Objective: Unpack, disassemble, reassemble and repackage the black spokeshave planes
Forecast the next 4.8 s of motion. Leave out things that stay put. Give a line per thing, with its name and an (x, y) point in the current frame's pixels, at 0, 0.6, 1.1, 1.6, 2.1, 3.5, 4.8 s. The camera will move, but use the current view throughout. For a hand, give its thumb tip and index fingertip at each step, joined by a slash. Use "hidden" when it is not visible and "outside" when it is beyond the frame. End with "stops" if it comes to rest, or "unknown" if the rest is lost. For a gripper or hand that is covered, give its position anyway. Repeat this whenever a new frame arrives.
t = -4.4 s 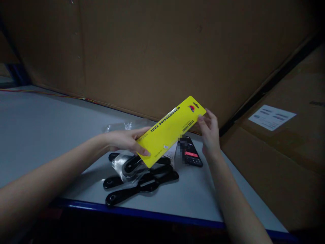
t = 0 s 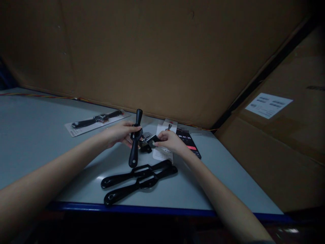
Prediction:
black spokeshave body: (136, 138) (145, 147) (144, 148) (144, 143) (143, 144) (149, 148) (135, 130)
silver spokeshave blade: (151, 140) (150, 145) (150, 143) (148, 138) (147, 138) (148, 142) (138, 127)
black blade clamp cap: (156, 140) (156, 139) (162, 131) (163, 133) (163, 136) (153, 145) (137, 129)
left hand: (145, 129)/(142, 132) (152, 138)/(152, 144) (153, 149)/(154, 144) (153, 142)/(150, 135) (154, 140)/(150, 137) (155, 151)/(153, 142) (138, 128)/(138, 126)
right hand: (154, 144)/(158, 142) (151, 143)/(152, 129) (157, 133)/(161, 131) (159, 131)/(158, 127) (161, 131)/(162, 129) (151, 139)/(156, 140) (148, 145)/(148, 140)

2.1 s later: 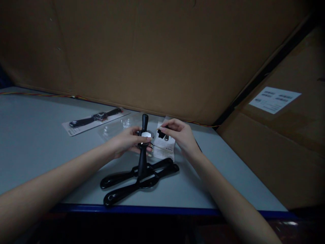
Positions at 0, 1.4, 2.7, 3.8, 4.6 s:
black spokeshave body: (143, 142) (149, 146) (134, 128) (133, 132) (141, 143)
silver spokeshave blade: (147, 136) (147, 141) (137, 125) hidden hidden
black blade clamp cap: (163, 134) (153, 143) (136, 127) (136, 129) (145, 139)
small silver thumb screw: hidden hidden hidden (151, 128) (144, 136)
left hand: (154, 139)/(150, 135) (155, 150)/(153, 140) (137, 126)/(137, 124) (136, 128)/(136, 127) (147, 145)/(149, 137)
right hand: (161, 129)/(163, 127) (151, 137)/(157, 139) (148, 144)/(148, 138) (150, 127)/(152, 129) (146, 136)/(144, 136)

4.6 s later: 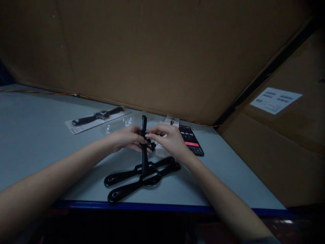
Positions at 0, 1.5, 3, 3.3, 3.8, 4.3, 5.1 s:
right hand: (148, 135)/(147, 135) (152, 137)/(148, 137) (152, 130)/(149, 135) (154, 129)/(156, 137) (150, 135)/(156, 140) (149, 136)/(155, 141) (151, 132)/(153, 142)

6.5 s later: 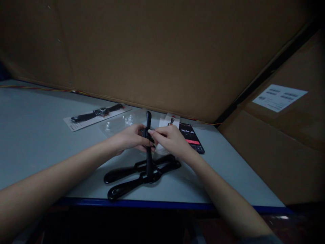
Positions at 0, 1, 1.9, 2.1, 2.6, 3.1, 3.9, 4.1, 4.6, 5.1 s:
black spokeshave body: (148, 138) (146, 136) (146, 136) (146, 135) (146, 136) (148, 133) (154, 134) (160, 130) (168, 127) (169, 125)
black blade clamp cap: hidden (150, 135) (150, 134) (150, 135) (150, 135) (154, 135) (161, 135) (166, 131) (174, 129) (175, 127)
clear plastic blister shell: (120, 122) (120, 122) (120, 122) (120, 122) (120, 122) (120, 122) (120, 122) (122, 120) (126, 115) (157, 115)
left hand: (155, 145)/(155, 136) (153, 143)/(151, 132) (153, 142)/(152, 131) (153, 142)/(152, 131) (153, 142)/(151, 132) (154, 142)/(153, 128) (159, 136)/(161, 120) (145, 117)/(143, 109) (130, 121)/(126, 110) (148, 114)/(152, 111)
right hand: (150, 133)/(155, 145) (153, 129)/(155, 138) (152, 129)/(156, 139) (152, 130)/(157, 140) (152, 132)/(154, 135) (153, 129)/(156, 137) (158, 119)/(161, 126) (168, 116)/(171, 123) (179, 110)/(180, 121) (182, 109)/(185, 120)

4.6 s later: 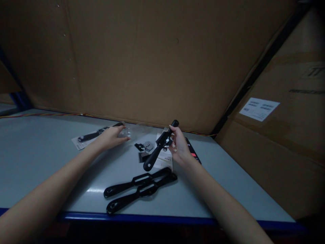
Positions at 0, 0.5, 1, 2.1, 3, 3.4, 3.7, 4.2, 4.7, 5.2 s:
black spokeshave body: (162, 142) (162, 140) (156, 137) (140, 129) (142, 137) (137, 141) (132, 146) (131, 152) stops
clear plastic blister shell: (126, 134) (149, 133) (157, 134) (139, 130) (140, 137) (136, 142) (131, 147) (130, 153) stops
yellow and white backing card: (165, 151) (165, 151) (165, 151) (165, 142) (170, 124) (194, 104) (203, 134) (193, 137) (197, 135) (199, 133)
left hand: (130, 138)/(127, 128) (143, 132)/(148, 129) (147, 150)/(150, 133) (142, 141)/(141, 128) (142, 147)/(140, 134) (129, 150)/(137, 134) (119, 155)/(137, 138) (116, 160)/(140, 146) (117, 159)/(138, 144) (115, 157)/(137, 145)
right hand: (170, 127)/(172, 136) (172, 126)/(176, 135) (165, 128)/(165, 135) (165, 142)/(173, 133) (181, 123)/(173, 123) (209, 113)/(202, 107) (187, 121)/(184, 119) (174, 132)/(171, 129) (177, 129)/(178, 127) (181, 128)/(179, 124)

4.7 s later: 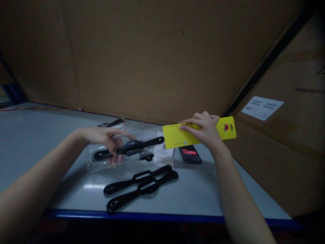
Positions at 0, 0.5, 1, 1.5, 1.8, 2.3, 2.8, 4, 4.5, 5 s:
black spokeshave body: (132, 147) (131, 147) (131, 147) (132, 147) (130, 154) (128, 164) hidden hidden (106, 122) (104, 121)
clear plastic blister shell: (130, 148) (129, 148) (129, 148) (130, 149) (127, 156) (122, 165) (104, 171) hidden (107, 124) (106, 123)
yellow and white backing card: (200, 132) (202, 131) (204, 130) (198, 132) (171, 143) (166, 147) (137, 149) (143, 140) (111, 125) (109, 125)
left hand: (117, 155)/(138, 141) (115, 154)/(138, 141) (113, 153)/(136, 140) (114, 154)/(136, 140) (124, 161)/(144, 147) (146, 155)/(148, 153) (141, 148)/(142, 150) (142, 145)/(146, 133) (109, 124)/(113, 117) (112, 123)/(102, 118)
right hand: (179, 126)/(179, 124) (183, 125)/(181, 121) (186, 124)/(184, 119) (180, 125)/(178, 121) (156, 135)/(159, 116) (147, 139)/(150, 119) (165, 126)/(164, 118) (169, 123)/(173, 122) (178, 117)/(175, 120) (175, 120)/(175, 122)

